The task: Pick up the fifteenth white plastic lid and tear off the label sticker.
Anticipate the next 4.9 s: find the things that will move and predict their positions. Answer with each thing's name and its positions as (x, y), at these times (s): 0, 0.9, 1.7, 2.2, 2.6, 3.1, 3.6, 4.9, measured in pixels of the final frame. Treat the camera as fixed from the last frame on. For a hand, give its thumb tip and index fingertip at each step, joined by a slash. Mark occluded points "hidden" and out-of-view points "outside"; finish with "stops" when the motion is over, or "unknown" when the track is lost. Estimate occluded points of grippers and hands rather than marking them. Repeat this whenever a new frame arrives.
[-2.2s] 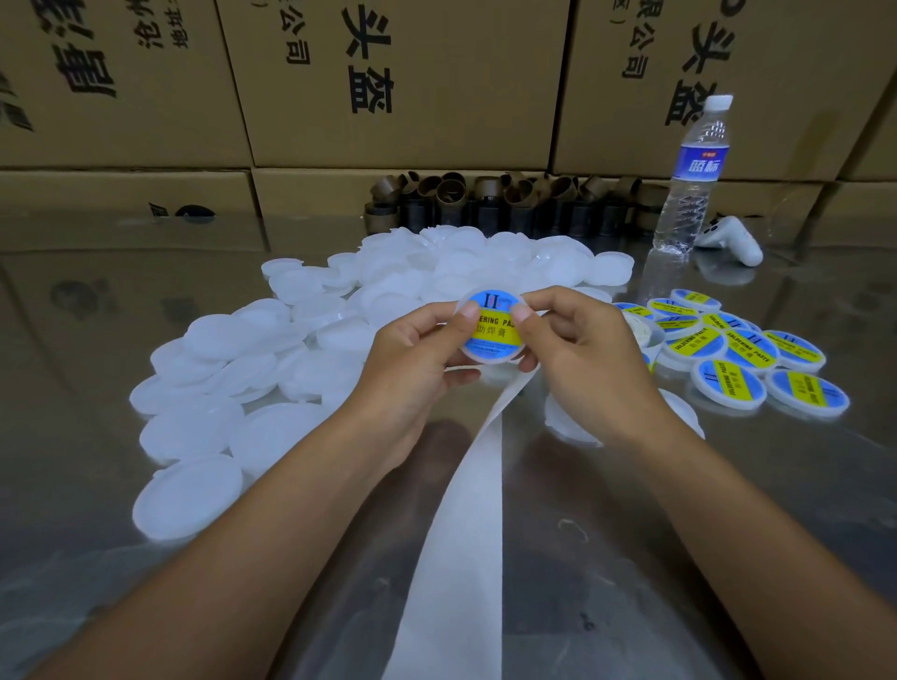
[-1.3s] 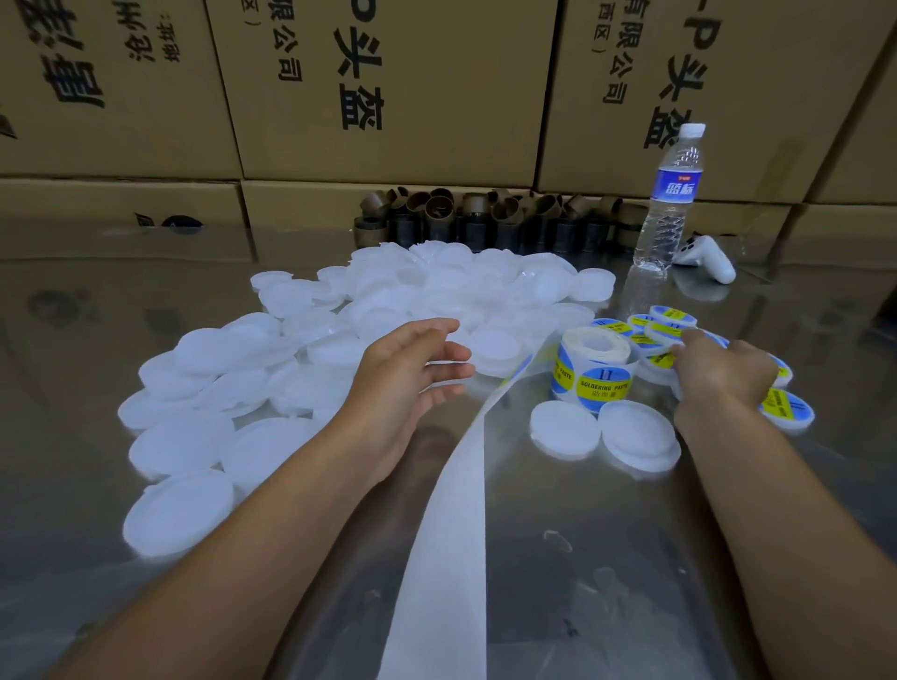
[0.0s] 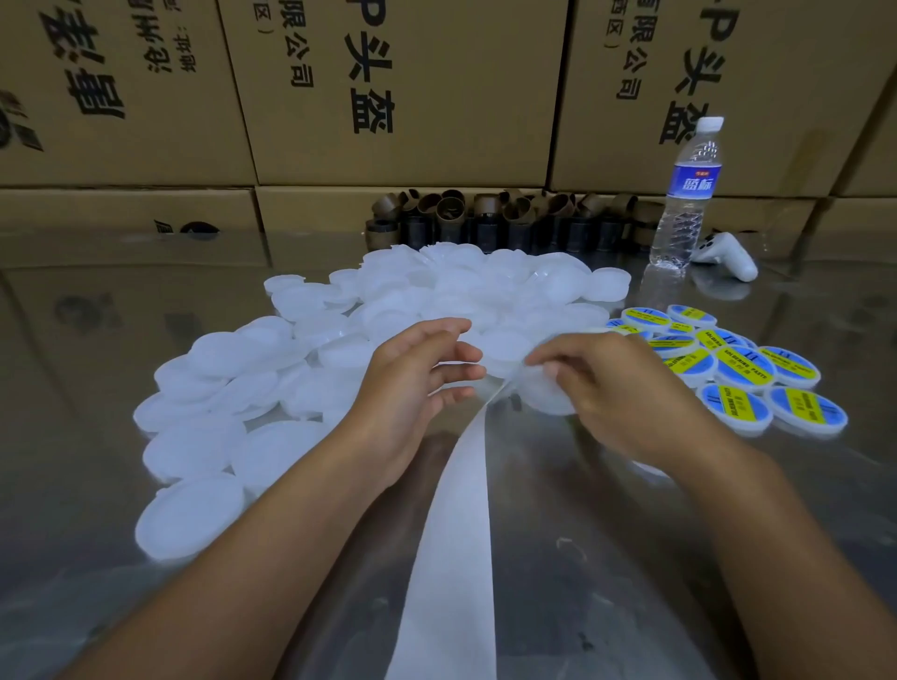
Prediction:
white plastic lid: (548, 388) (461, 377) (442, 376) (444, 372) (446, 369) (449, 372) (446, 368) (419, 352)
round blue-yellow sticker: hidden hidden (514, 373) (512, 355) (498, 362) (498, 368) (508, 371) (559, 269)
label roll with trailing backing strip: (619, 366) (619, 366) (625, 356) (597, 350) (561, 366) (558, 368) stops
left hand: (455, 327)/(477, 324) (463, 327)/(482, 327) (439, 348)/(464, 334) (486, 346)/(509, 371) (484, 366)/(494, 345) (481, 373)/(494, 349) (478, 360)/(489, 352) (419, 326)/(422, 305)
right hand: (552, 362)/(519, 362) (462, 382)/(442, 357) (525, 367)/(528, 332) (520, 354)/(528, 310) (513, 356)/(516, 319) (510, 354)/(502, 327) (518, 353)/(511, 343) (555, 304)/(575, 277)

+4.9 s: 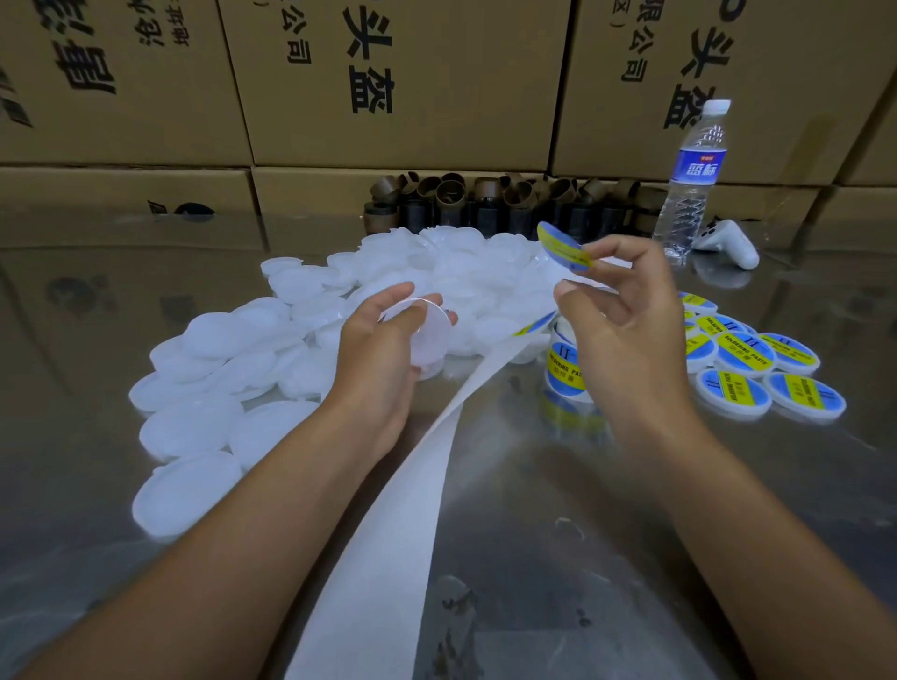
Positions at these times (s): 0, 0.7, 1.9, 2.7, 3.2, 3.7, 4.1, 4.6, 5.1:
white plastic lid: (419, 332) (455, 318) (489, 346) (489, 345) (489, 346) (491, 346) (492, 346) stops
round blue-yellow sticker: (563, 248) (542, 277) (490, 346) (491, 344) (491, 344) (492, 345) (493, 346) stops
left hand: (419, 307)/(422, 286) (457, 304)/(465, 270) (438, 285)/(509, 302) (442, 284)/(507, 303) (441, 285)/(506, 303) (443, 286)/(506, 303) (443, 285)/(507, 303) (448, 285)/(514, 306) (503, 377)/(526, 308)
right hand: (558, 284)/(580, 256) (544, 299)/(549, 245) (512, 330)/(485, 259) (512, 332)/(493, 264) (513, 335)/(493, 268) (517, 331)/(494, 267) (517, 333)/(489, 272) (514, 336)/(493, 273) (506, 334)/(503, 276)

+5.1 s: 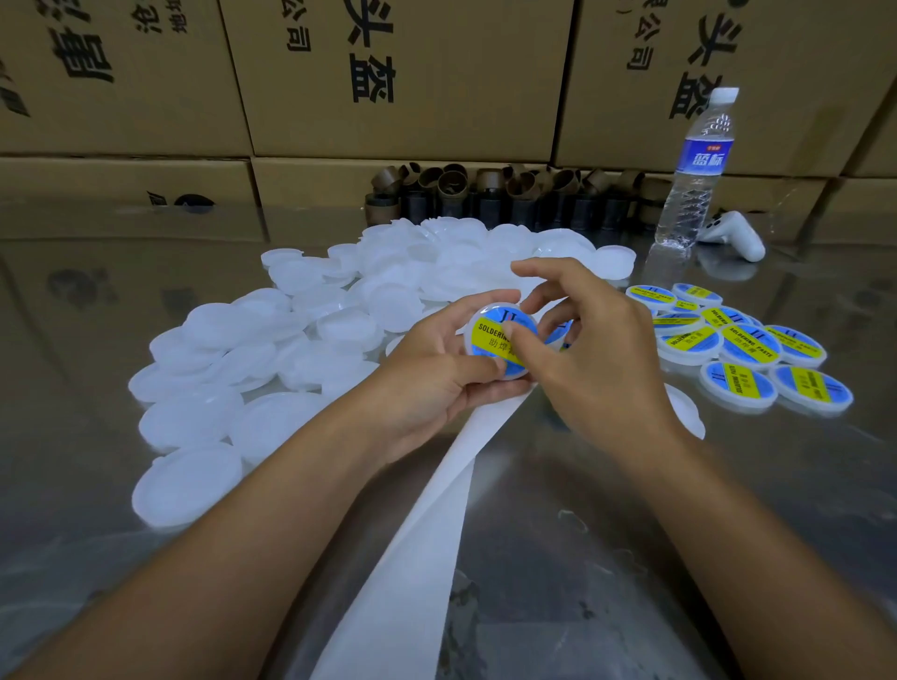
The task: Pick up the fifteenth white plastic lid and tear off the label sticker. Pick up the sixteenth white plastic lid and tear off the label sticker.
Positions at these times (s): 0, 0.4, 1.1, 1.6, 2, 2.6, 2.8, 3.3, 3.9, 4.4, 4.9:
white plastic lid: (500, 341) (505, 344) (473, 329) (472, 324) (497, 298) (499, 292) (534, 266) (727, 305) hidden hidden (680, 313)
white plastic lid: hidden hidden hidden hidden hidden hidden hidden (423, 353) (428, 351) (422, 338) (481, 277)
round blue-yellow sticker: (502, 341) (505, 344) (473, 329) (472, 324) (497, 298) (499, 292) (534, 266) (728, 304) hidden hidden (683, 306)
left hand: (506, 368)/(529, 299) (515, 369)/(534, 308) (481, 298)/(501, 293) (473, 292)/(502, 299) (477, 291)/(492, 299) (472, 283)/(482, 286) (447, 275)/(466, 273) (404, 287)/(418, 271) (426, 348)/(432, 324) (448, 317)/(444, 340) (434, 259)/(477, 262)
right hand: (509, 325)/(506, 265) (513, 316)/(517, 267) (488, 317)/(491, 303) (477, 335)/(479, 302) (515, 294)/(511, 296) (513, 295)/(516, 288) (550, 273)/(548, 258) (729, 310)/(742, 297) (714, 284)/(722, 254) (639, 279)/(639, 248) (488, 309)/(495, 318)

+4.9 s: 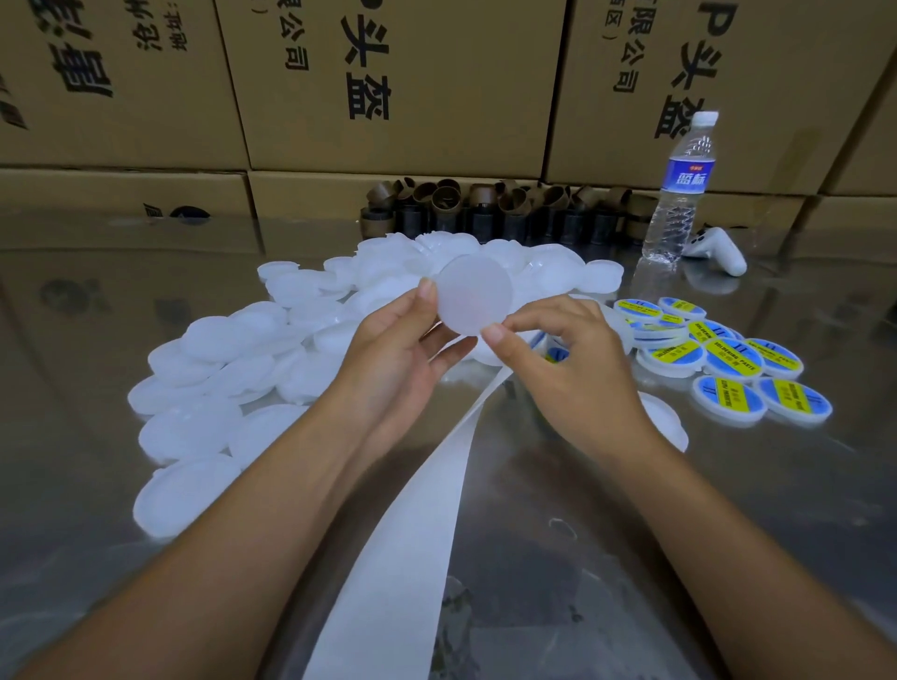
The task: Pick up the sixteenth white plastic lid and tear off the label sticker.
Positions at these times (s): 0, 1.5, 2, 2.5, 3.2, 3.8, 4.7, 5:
white plastic lid: (474, 294) (439, 339) (434, 343) (435, 348) (437, 354) (439, 372) (433, 376) (434, 361)
round blue-yellow sticker: hidden (537, 342) (540, 304) (485, 326) (495, 345) (493, 352) (486, 361) (539, 342)
label roll with trailing backing strip: (561, 352) (557, 349) (560, 372) (554, 377) (544, 342) (545, 345) (529, 363) (561, 367)
left hand: (430, 277)/(470, 279) (451, 306)/(467, 296) (447, 310)/(466, 304) (455, 294)/(501, 348) (477, 331)/(487, 327) (467, 319)/(492, 331) (464, 329)/(483, 331) (469, 329)/(481, 336)
right hand: (481, 325)/(487, 334) (514, 348)/(527, 323) (544, 323)/(547, 280) (496, 321)/(503, 312) (491, 339)/(491, 291) (490, 346)/(489, 315) (522, 289)/(485, 338) (578, 256)/(536, 350)

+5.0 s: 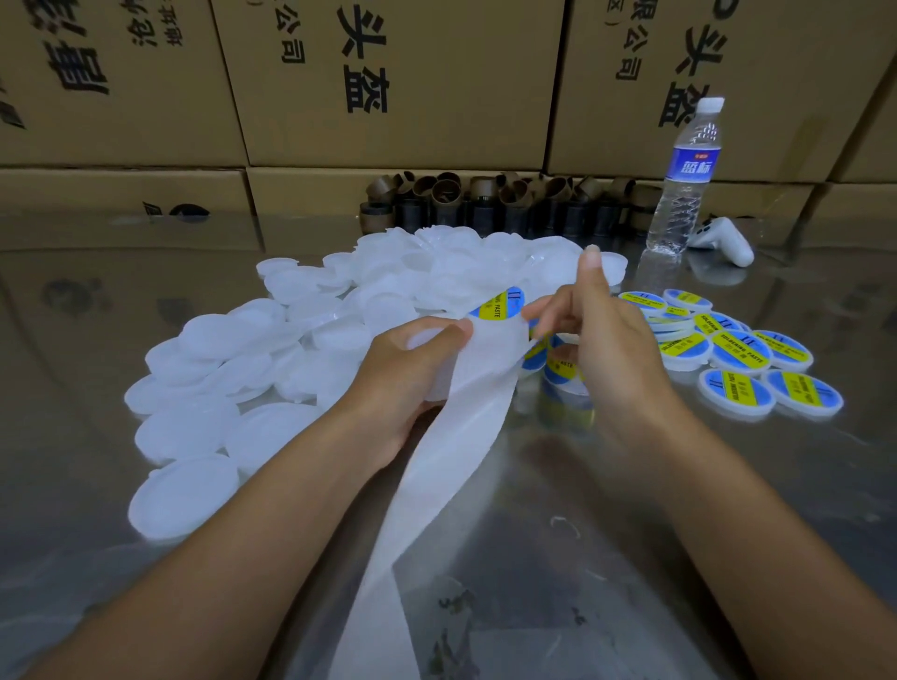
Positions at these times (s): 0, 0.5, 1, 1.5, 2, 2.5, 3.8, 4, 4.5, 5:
white plastic lid: (433, 358) (410, 329) (458, 347) (464, 360) (466, 363) (469, 365) (478, 362) (479, 361) (474, 354) (471, 337)
round blue-yellow sticker: (540, 336) (577, 229) (558, 232) (494, 310) (479, 360) (477, 367) (482, 362) (482, 359) (475, 354) (471, 337)
label roll with trailing backing strip: (562, 362) (543, 361) stops
left hand: (469, 324)/(481, 331) (389, 261)/(429, 292) (420, 263)/(498, 314) (431, 286)/(500, 321) (436, 286)/(524, 324) (440, 286)/(533, 333) (445, 280)/(538, 325) (459, 278)/(532, 324) (502, 351)/(517, 331) (472, 284)/(515, 291)
right hand: (579, 248)/(537, 345) (564, 270)/(589, 227) (568, 265)/(582, 211) (517, 304)/(484, 274) (483, 338)/(444, 331) (480, 349)/(437, 340) (476, 351)/(452, 290) (474, 350)/(477, 259) (505, 327)/(487, 299) (481, 320)/(484, 318)

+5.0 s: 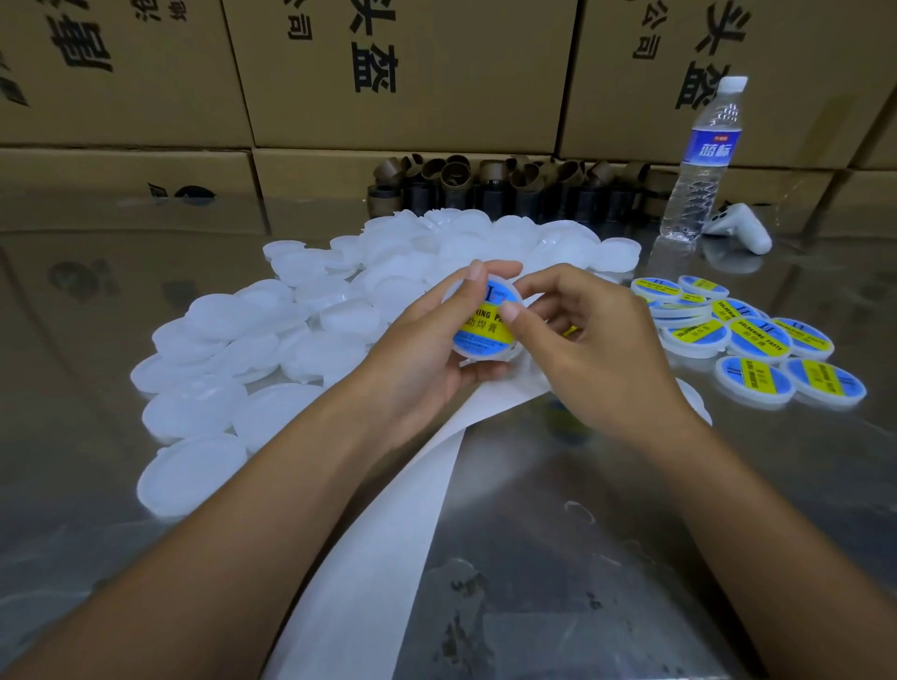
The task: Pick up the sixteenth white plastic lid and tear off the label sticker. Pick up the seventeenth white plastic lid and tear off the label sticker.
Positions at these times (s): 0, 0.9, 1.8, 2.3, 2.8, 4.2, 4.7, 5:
white plastic lid: (485, 317) (498, 289) (631, 191) (719, 280) (681, 339) (686, 373) (686, 373) hidden
white plastic lid: hidden hidden (487, 336) (488, 338) (468, 353) (471, 311) (435, 299) (431, 300)
round blue-yellow sticker: (485, 317) (498, 289) (632, 190) (720, 278) (682, 337) (679, 371) hidden hidden
label roll with trailing backing strip: (572, 334) (572, 334) (572, 334) (572, 334) (572, 334) (572, 334) (550, 358) (556, 355)
left hand: (488, 261)/(532, 269) (484, 271)/(502, 279) (448, 268)/(463, 261) (459, 351)/(496, 338) (465, 360)/(478, 358) (478, 275)/(499, 263) (432, 264)/(452, 247) (427, 264)/(447, 247)
right hand: (496, 300)/(499, 298) (507, 293)/(514, 272) (636, 223)/(655, 196) (715, 295)/(731, 276) (717, 294)/(727, 293) (492, 306)/(496, 291) (562, 325)/(560, 270) (573, 317)/(586, 315)

